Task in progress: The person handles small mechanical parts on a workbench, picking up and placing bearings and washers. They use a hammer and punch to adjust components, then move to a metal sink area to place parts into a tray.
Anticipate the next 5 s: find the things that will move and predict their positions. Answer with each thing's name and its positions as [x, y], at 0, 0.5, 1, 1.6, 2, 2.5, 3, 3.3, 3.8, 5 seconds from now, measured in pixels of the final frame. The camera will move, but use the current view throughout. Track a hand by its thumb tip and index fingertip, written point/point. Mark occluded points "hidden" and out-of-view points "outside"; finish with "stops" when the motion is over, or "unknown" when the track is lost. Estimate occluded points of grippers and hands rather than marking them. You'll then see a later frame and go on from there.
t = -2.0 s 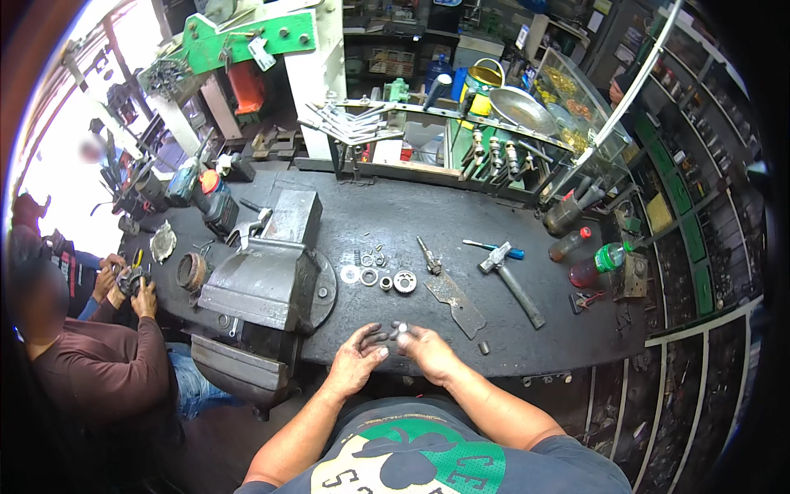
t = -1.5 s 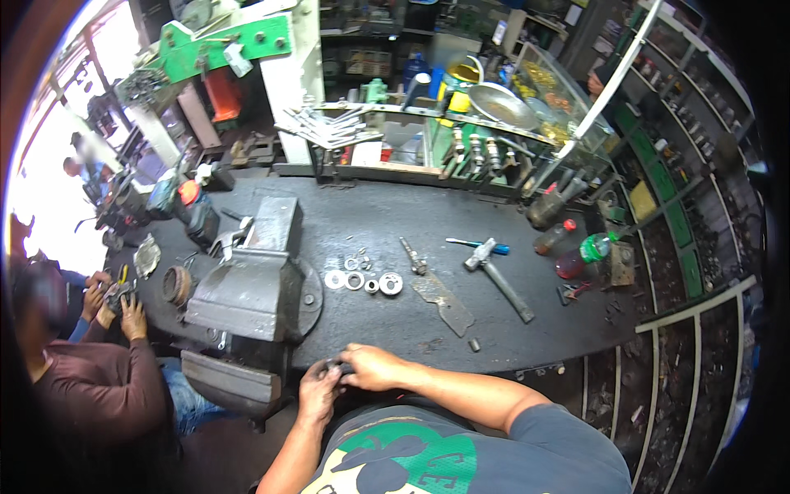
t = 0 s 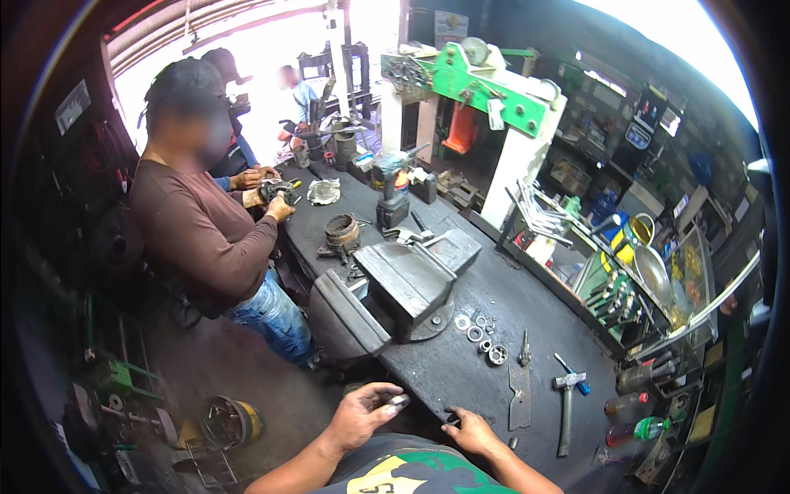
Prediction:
steel ball bearing: [397, 401] [288, 317] hidden hidden hidden hidden hidden hidden outside [450, 411]
thin metal blade: hidden hidden hidden hidden hidden hidden hidden hidden outside [490, 422]
left hand: [395, 409]/[397, 387] [297, 320]/[302, 304] [286, 384]/[285, 381] [279, 442]/[270, 443] outside outside outside outside outside [454, 409]/[450, 393]
right hand: [443, 428]/[452, 409] [403, 349]/[405, 338] [356, 332]/[355, 314] [374, 326]/[366, 310] [314, 353]/[314, 337] [339, 478]/[320, 468] outside outside outside [468, 417]/[469, 409]

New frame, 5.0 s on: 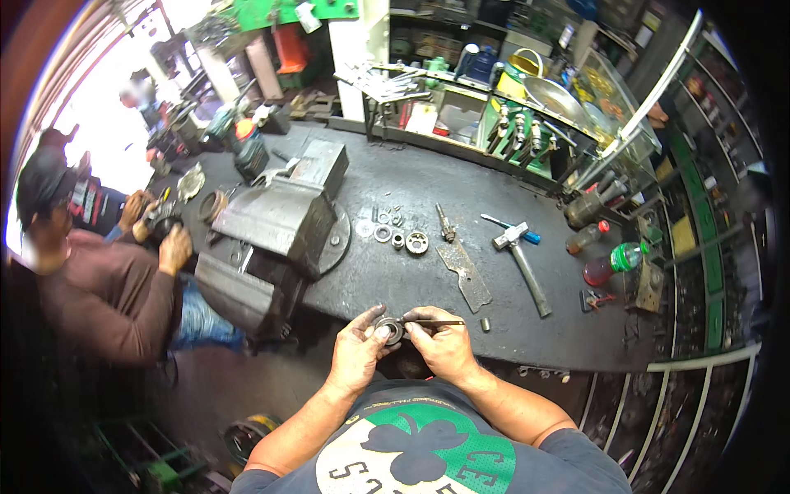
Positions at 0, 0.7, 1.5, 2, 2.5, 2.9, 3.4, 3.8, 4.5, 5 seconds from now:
steel ball bearing: [389, 330] [382, 321] [400, 322] [400, 313] [393, 311] [396, 305] [400, 303] [401, 300] [406, 302] [396, 311]
thin metal blade: [434, 322] [417, 301] [433, 318] [422, 319] [411, 335] [406, 311] [411, 311] [415, 303] [416, 300] hidden
left hand: [388, 326]/[381, 309] [380, 317]/[387, 302] [400, 320]/[401, 308] [400, 312]/[400, 298] [390, 303]/[395, 297] [392, 293]/[394, 288] [397, 300]/[399, 287] [392, 288]/[400, 283] [397, 294]/[401, 288] [393, 306]/[399, 301]
right hand: [409, 328]/[405, 319] [399, 308]/[398, 306] [415, 324]/[416, 309] [415, 321]/[410, 305] [406, 324]/[395, 305] [403, 312]/[402, 328] [409, 315]/[414, 313] [418, 312]/[419, 306] [407, 303]/[415, 287] [406, 314]/[411, 301]

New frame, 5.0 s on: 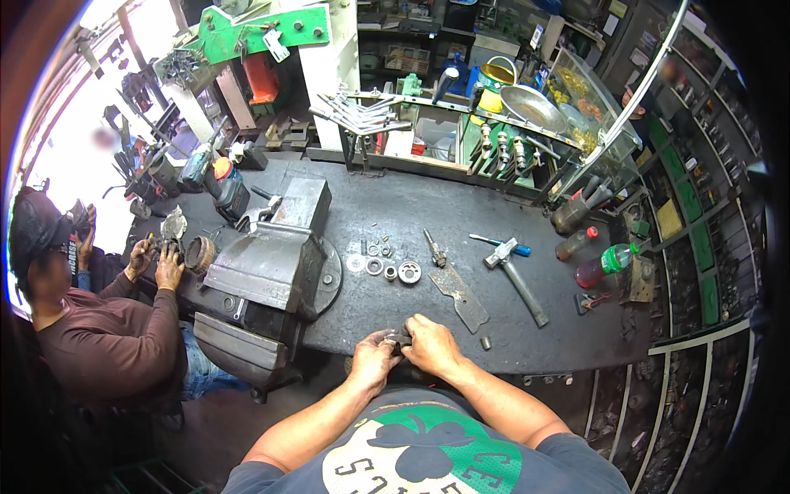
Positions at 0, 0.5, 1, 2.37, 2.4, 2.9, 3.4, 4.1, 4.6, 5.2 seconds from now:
steel ball bearing: [396, 342] [392, 350] [396, 348] [360, 350] [358, 349] [376, 307] [370, 301] stops
steel ball bearing: [374, 266] [374, 266] [374, 266] [374, 266] [374, 266] [374, 266] [377, 266] [373, 354] [369, 364] [396, 368]
thin metal blade: hidden hidden hidden hidden hidden hidden hidden hidden [382, 348] [407, 355]
left hand: [392, 338]/[398, 331] [390, 344]/[395, 340] [397, 340]/[398, 337] [351, 350]/[354, 341] [350, 349]/[352, 340] [377, 308]/[377, 295] [375, 278]/[370, 259] [377, 346]/[371, 335] [371, 360]/[364, 340] [395, 368]/[390, 339]
right hand: [407, 345]/[410, 332] [404, 352]/[407, 342] [407, 355]/[410, 342] [421, 242]/[424, 237] [420, 244]/[423, 238] [444, 336]/[452, 326] [467, 379]/[477, 371] [434, 348]/[433, 339] [386, 354]/[392, 350] [413, 360]/[415, 356]

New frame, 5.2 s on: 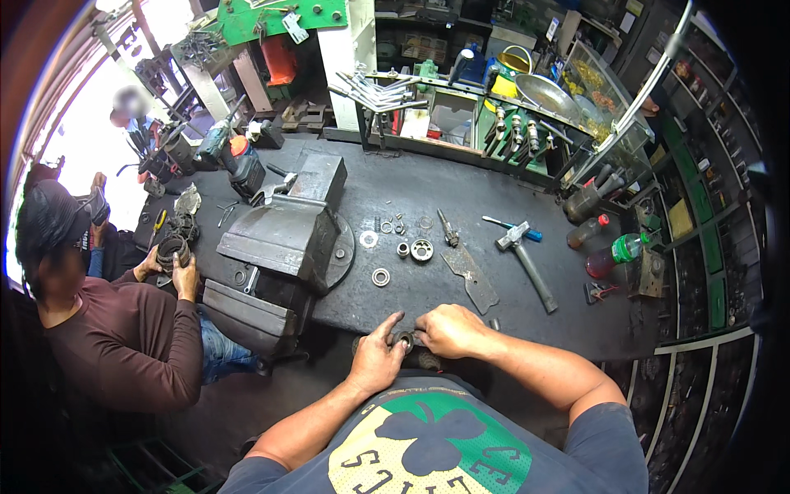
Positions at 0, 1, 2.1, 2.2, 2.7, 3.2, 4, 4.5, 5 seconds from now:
steel ball bearing: [405, 341] [409, 327] [413, 319] [416, 318] [421, 324] [417, 318] [409, 310] [405, 328] [400, 325]
left hand: [404, 344]/[400, 314] [401, 329]/[394, 302] [409, 325]/[405, 295] [410, 321]/[406, 297] [413, 325]/[413, 307] [409, 317]/[410, 301] [406, 319]/[401, 295] [400, 314]/[406, 308] [403, 315]/[416, 313]
right hand: [422, 337]/[425, 333] [425, 328]/[432, 328] [429, 332]/[430, 324] [425, 327]/[429, 323] [423, 325]/[431, 327] [423, 323]/[431, 320] [412, 319]/[416, 300] [414, 328]/[415, 316] [405, 327]/[407, 319]

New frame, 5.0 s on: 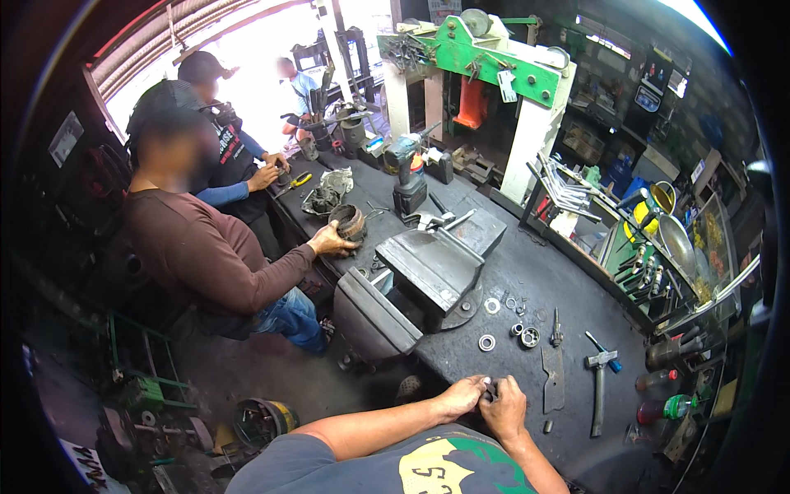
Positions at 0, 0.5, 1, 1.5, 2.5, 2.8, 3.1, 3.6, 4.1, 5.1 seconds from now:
steel ball bearing: [486, 342] [486, 342] [486, 342] [486, 342] [486, 342] [486, 342] [486, 342] [484, 347] [462, 363] [472, 351]
steel ball bearing: [489, 389] [495, 395] [498, 397] [485, 382] [443, 375] [446, 373] [484, 344] [486, 344] [463, 360] [473, 349]
thin metal blade: hidden hidden hidden [508, 396] [499, 373] [497, 368] [521, 390] stops
thin metal bearing seal ring: hidden hidden hidden hidden [501, 315] [493, 325] [493, 325] [493, 325] [487, 318] [528, 303]
left hand: [488, 381]/[497, 385] [496, 385]/[501, 393] [501, 391]/[504, 392] [482, 364]/[491, 376] [445, 378]/[446, 370] [448, 377]/[451, 371] [482, 347]/[486, 340] [476, 355]/[485, 333] [452, 375]/[464, 353] [465, 365]/[479, 339]
right hand: [487, 392]/[494, 386] [490, 402]/[501, 397] [493, 406]/[503, 401] [502, 396]/[512, 392] [499, 325]/[500, 323] [495, 380]/[505, 372] [515, 397]/[531, 380] [532, 348]/[536, 338] [485, 326]/[486, 326] [523, 316]/[526, 309]

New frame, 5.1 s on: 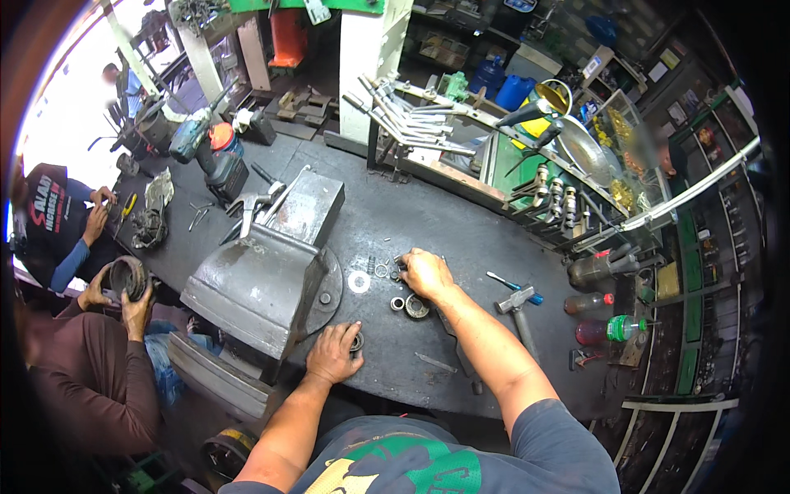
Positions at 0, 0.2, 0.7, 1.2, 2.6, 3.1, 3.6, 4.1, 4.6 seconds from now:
thin metal bearing seal ring: [402, 261] [410, 263] [426, 272] stops
left hand: [357, 352]/[359, 323] [356, 352]/[357, 322] [361, 353]/[360, 319] [361, 354]/[359, 322] [306, 467]/[310, 461] [292, 462]/[292, 454] [284, 449]/[279, 425] [290, 431]/[287, 410] [292, 444]/[264, 426]
right hand: [402, 275]/[404, 265] [406, 273]/[410, 266] [307, 381]/[286, 362] [253, 362]/[242, 345] [465, 339]/[465, 328] [437, 306]/[436, 297] [445, 301]/[442, 290] [442, 309]/[439, 300] [434, 284]/[435, 275]

